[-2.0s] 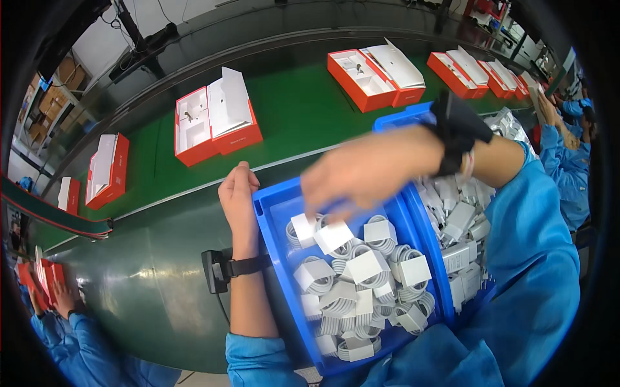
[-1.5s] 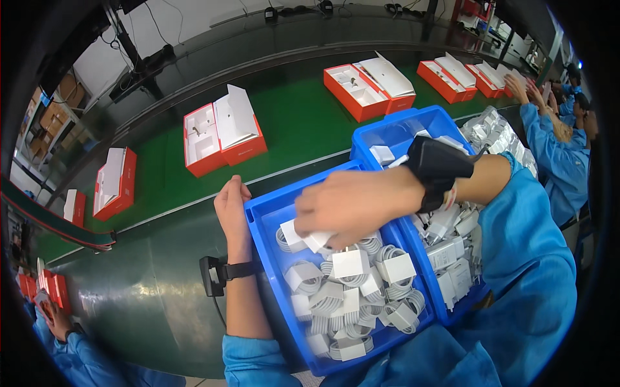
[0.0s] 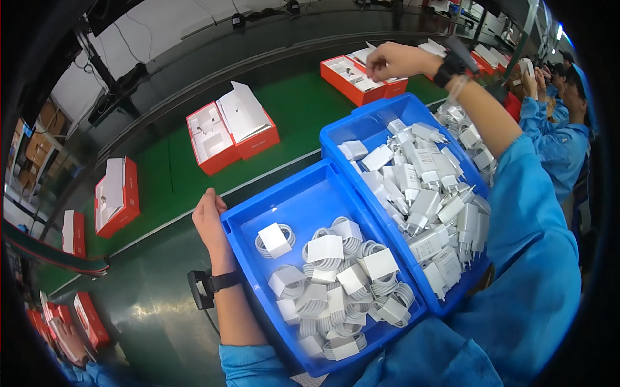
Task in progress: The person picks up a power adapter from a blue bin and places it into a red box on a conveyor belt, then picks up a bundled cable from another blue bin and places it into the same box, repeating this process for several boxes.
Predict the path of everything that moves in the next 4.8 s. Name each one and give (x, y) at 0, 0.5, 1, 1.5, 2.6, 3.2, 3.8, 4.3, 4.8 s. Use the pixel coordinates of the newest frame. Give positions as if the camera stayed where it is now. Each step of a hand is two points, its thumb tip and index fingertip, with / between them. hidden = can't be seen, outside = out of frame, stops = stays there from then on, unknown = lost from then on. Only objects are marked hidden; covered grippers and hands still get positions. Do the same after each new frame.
white power adapter: (426, 133) (436, 131) (380, 81) (270, 81) (475, 2) (278, 72) (280, 71) (284, 80) (294, 80)
right hand: (380, 83)/(374, 79) (448, 141)/(424, 123) (393, 106)/(350, 65) (270, 70)/(248, 66) outside (275, 83)/(276, 62) (280, 83)/(274, 67) (289, 87)/(285, 73) (265, 116)/(255, 117)

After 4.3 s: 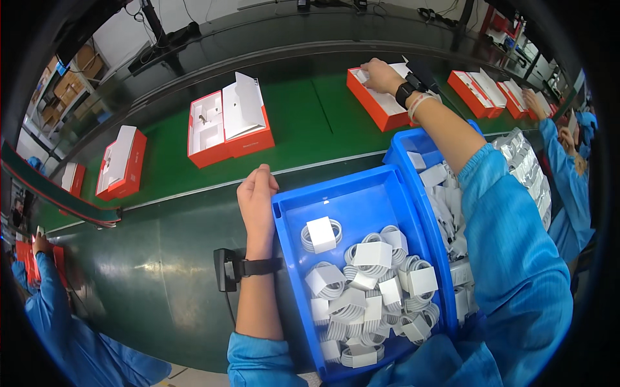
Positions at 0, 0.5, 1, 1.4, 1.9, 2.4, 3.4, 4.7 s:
white power adapter: (361, 75) (423, 80) (530, 111) stops
bundled white cable: (321, 234) (321, 234) (324, 247) (328, 249) (370, 136) (451, 102) (462, 102) (542, 133)
white power adapter: hidden hidden hidden hidden (455, 153) (455, 153) (455, 153) (469, 154)
left hand: (265, 165)/(273, 188) (267, 168)/(274, 192) (274, 168)/(283, 193) (276, 170)/(284, 195) (271, 169)/(280, 194) (279, 165)/(287, 191) (283, 160)/(291, 185) (291, 162)/(298, 189)
right hand: (365, 83)/(364, 69) (353, 105)/(341, 103) (345, 246)/(332, 242) (348, 246)/(337, 241) (392, 149)/(375, 117) (454, 109)/(445, 93) (464, 112)/(452, 99) (469, 167)/(480, 154)

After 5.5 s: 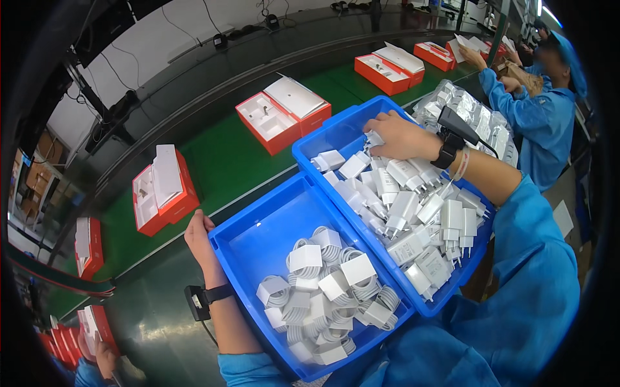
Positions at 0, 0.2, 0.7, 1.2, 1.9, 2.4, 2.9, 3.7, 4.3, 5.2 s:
white power adapter: (374, 138) (376, 137) (372, 141) (360, 137) (291, 77) (293, 85) (288, 100) stops
bundled white cable: (305, 258) (305, 258) (305, 258) (305, 258) (305, 258) (305, 258) (305, 258) (312, 97) (354, 80) (366, 71)
right hand: (375, 154)/(369, 131) (377, 153)/(371, 129) (369, 155)/(368, 134) (373, 153)/(352, 120) (303, 83)/(279, 66) (301, 85)/(286, 80) (287, 230)/(288, 219) (325, 102)/(307, 89) (359, 83)/(345, 75) (382, 93)/(362, 90)

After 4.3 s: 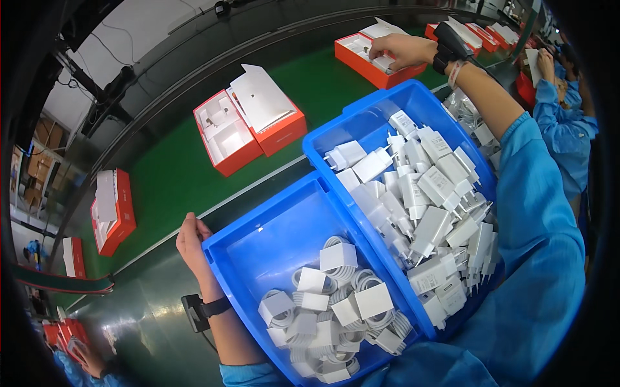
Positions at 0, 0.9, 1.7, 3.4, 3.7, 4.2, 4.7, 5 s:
bundled white cable: (384, 64) (414, 62) hidden hidden hidden hidden hidden hidden
white power adapter: (403, 124) (403, 124) (285, 43) (343, 63) stops
bundled white cable: (338, 257) (338, 257) (338, 257) (338, 257) (342, 273) (307, 90) (363, 87) (374, 85)
left hand: (187, 213)/(202, 232) (185, 223)/(201, 244) (179, 241)/(198, 260) (180, 238)/(198, 256) (188, 244)/(207, 262) (182, 241)/(200, 260) (182, 231)/(199, 251) (186, 225)/(201, 245)
right hand: (392, 70)/(374, 57) (432, 96)/(407, 87) (289, 69)/(280, 33) (291, 263)/(287, 242) (334, 311)/(330, 295) (321, 119)/(293, 93) (372, 94)/(355, 84) (381, 91)/(368, 81)

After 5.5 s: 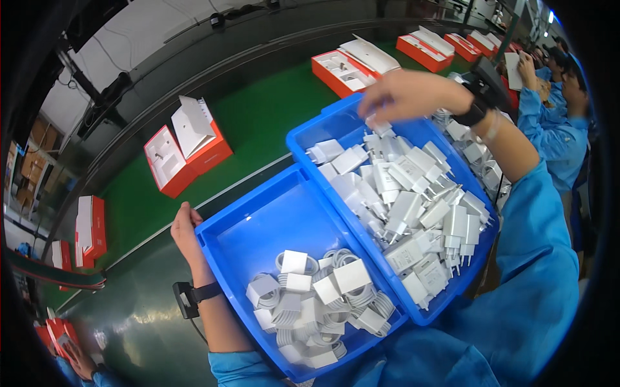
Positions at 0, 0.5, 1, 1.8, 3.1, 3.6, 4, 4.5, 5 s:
white power adapter: (405, 174) (418, 168) (178, 118) (193, 125) (344, 60) stops
bundled white cable: (294, 263) (294, 263) (294, 263) (294, 263) (238, 130) (243, 120) (263, 112) (377, 79) (377, 79)
left hand: (181, 204)/(195, 223) (183, 214)/(198, 233) (170, 230)/(187, 247) (161, 225)/(176, 241) (177, 207)/(190, 226) (171, 207)/(185, 229) (178, 197)/(190, 220) (175, 211)/(189, 234) (187, 205)/(201, 227)
right hand: (375, 126)/(365, 114) (440, 195)/(418, 164) (140, 166)/(130, 125) (172, 145)/(170, 141) (247, 141)/(222, 127) (255, 120)/(243, 114) (274, 109)/(262, 109) (287, 99)/(272, 88) (392, 132)/(394, 124)

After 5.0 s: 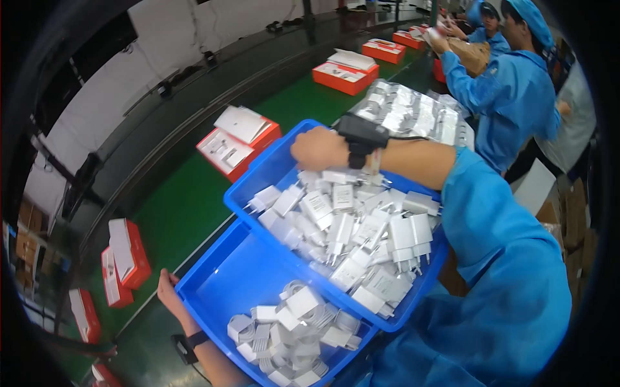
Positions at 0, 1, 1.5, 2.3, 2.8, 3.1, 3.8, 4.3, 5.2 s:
white power adapter: hidden hidden (320, 141) (273, 121) (345, 98) (287, 117) (130, 228) (141, 211) (155, 205)
red box with white tray: (114, 279) (114, 279) (114, 279) (114, 279) (135, 262) (148, 247) (171, 216) stops
left hand: (160, 268)/(174, 283) (193, 209)/(198, 212) (193, 275)/(190, 270) (160, 305)/(166, 308) (126, 283)/(123, 285) (144, 273)/(136, 268) (160, 306)/(162, 307) (156, 296)/(159, 300) (167, 288)/(170, 290)
right hand: (305, 167)/(308, 157) (327, 143)/(330, 137) (326, 147)/(325, 125) (278, 127)/(263, 104) (357, 107)/(339, 83) (294, 127)/(282, 100) (116, 227)/(123, 214) (133, 214)/(136, 204) (243, 220)/(246, 212)

